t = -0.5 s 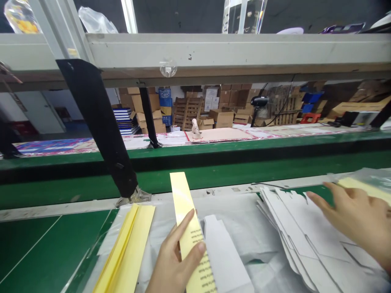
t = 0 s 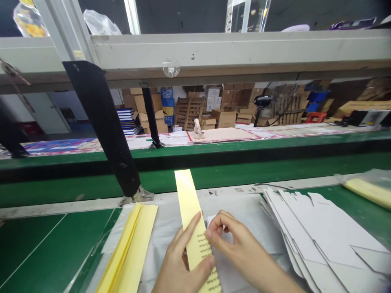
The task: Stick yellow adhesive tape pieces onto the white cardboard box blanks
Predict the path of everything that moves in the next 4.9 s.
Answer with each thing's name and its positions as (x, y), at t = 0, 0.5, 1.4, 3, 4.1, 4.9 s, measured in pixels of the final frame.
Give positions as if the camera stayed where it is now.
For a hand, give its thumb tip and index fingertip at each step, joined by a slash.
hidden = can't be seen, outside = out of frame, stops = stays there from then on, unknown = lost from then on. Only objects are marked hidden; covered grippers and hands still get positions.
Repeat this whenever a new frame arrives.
left hand: (209, 255)/(200, 214) (204, 249)/(198, 216) (202, 251)/(198, 218) (207, 245)/(196, 213) (205, 250)/(196, 217) (206, 250)/(198, 218)
right hand: (210, 229)/(212, 237) (222, 217)/(228, 230) (221, 220)/(225, 232) unknown

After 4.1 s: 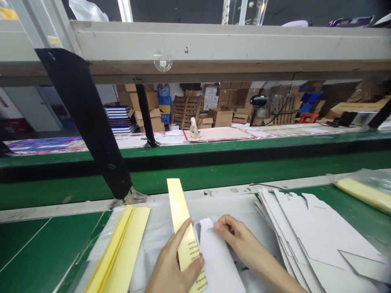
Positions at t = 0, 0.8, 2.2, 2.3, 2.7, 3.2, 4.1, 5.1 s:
left hand: (198, 256)/(189, 221) (198, 256)/(191, 221) (201, 256)/(195, 223) (201, 259)/(191, 220) (203, 262)/(192, 219) (199, 258)/(188, 221) stops

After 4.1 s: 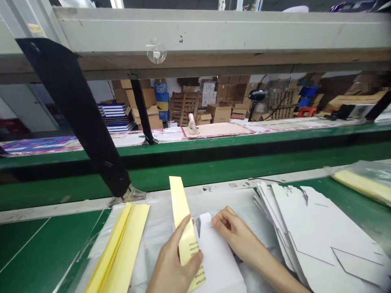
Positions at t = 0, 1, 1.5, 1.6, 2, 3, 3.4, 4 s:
yellow sticker backing strip: (185, 230) (184, 230) (176, 225) (177, 226) (183, 227) (184, 230) stops
white cardboard box blank: (216, 259) (216, 262) (239, 249) (256, 248) (325, 242) stops
left hand: (199, 252)/(189, 217) (197, 251)/(189, 218) (192, 233)/(179, 209) (193, 235)/(180, 210) (199, 243)/(185, 210) (196, 251)/(187, 215) stops
right hand: (214, 217)/(217, 229) (211, 223)/(214, 219) (245, 200)/(239, 196) unknown

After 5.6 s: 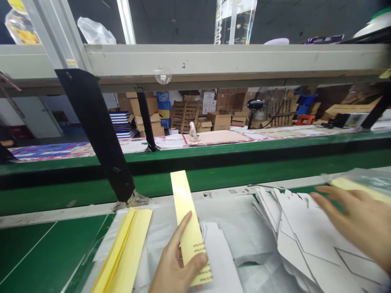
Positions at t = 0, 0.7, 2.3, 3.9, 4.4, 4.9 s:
yellow sticker backing strip: (188, 225) (186, 226) (184, 231) (185, 223) (182, 218) (181, 223)
left hand: (204, 248)/(189, 214) (204, 247)/(187, 216) (196, 250)/(184, 220) (205, 248)/(185, 211) (206, 250)/(182, 213) (202, 252)/(182, 218)
right hand: (310, 194)/(314, 196) (210, 238)/(211, 247) (221, 228)/(223, 239) (309, 192)/(305, 184) (204, 235)/(206, 241) (218, 224)/(218, 234)

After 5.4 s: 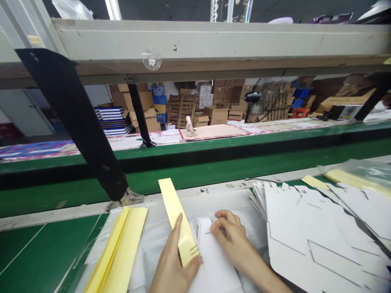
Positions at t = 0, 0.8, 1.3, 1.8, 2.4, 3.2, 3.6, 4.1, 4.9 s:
yellow sticker backing strip: (178, 223) (178, 224) (177, 225) (171, 219) (174, 216) (176, 221) stops
white cardboard box blank: (213, 264) (213, 264) (212, 271) (262, 251) (312, 232) stops
left hand: (195, 252)/(179, 216) (193, 253)/(179, 216) (196, 248)/(177, 214) (193, 243)/(171, 208) (197, 248)/(177, 210) (193, 252)/(178, 215) (192, 254)/(178, 215) (188, 254)/(178, 216) (191, 251)/(178, 215)
right hand: (214, 225)/(214, 235) (211, 226)/(213, 227) (205, 231)/(208, 225) unknown

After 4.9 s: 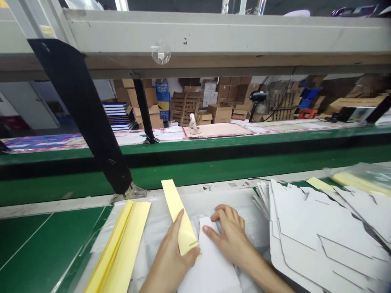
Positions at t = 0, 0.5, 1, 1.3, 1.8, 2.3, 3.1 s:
yellow sticker backing strip: (179, 217) (175, 214) (159, 207) (175, 211) (173, 210) (174, 215) (174, 215)
white cardboard box blank: (210, 263) (206, 265) (321, 239) (325, 231) stops
left hand: (194, 247)/(181, 211) (195, 239)/(176, 207) (184, 222)/(159, 199) (200, 238)/(175, 206) (198, 238)/(175, 205) (188, 248)/(177, 209) (189, 246)/(177, 210)
right hand: (210, 227)/(214, 223) (208, 237)/(212, 223) (334, 186)/(327, 180) (298, 201)/(298, 190) (202, 235)/(203, 241) (208, 227)/(209, 236) (209, 229)/(210, 239)

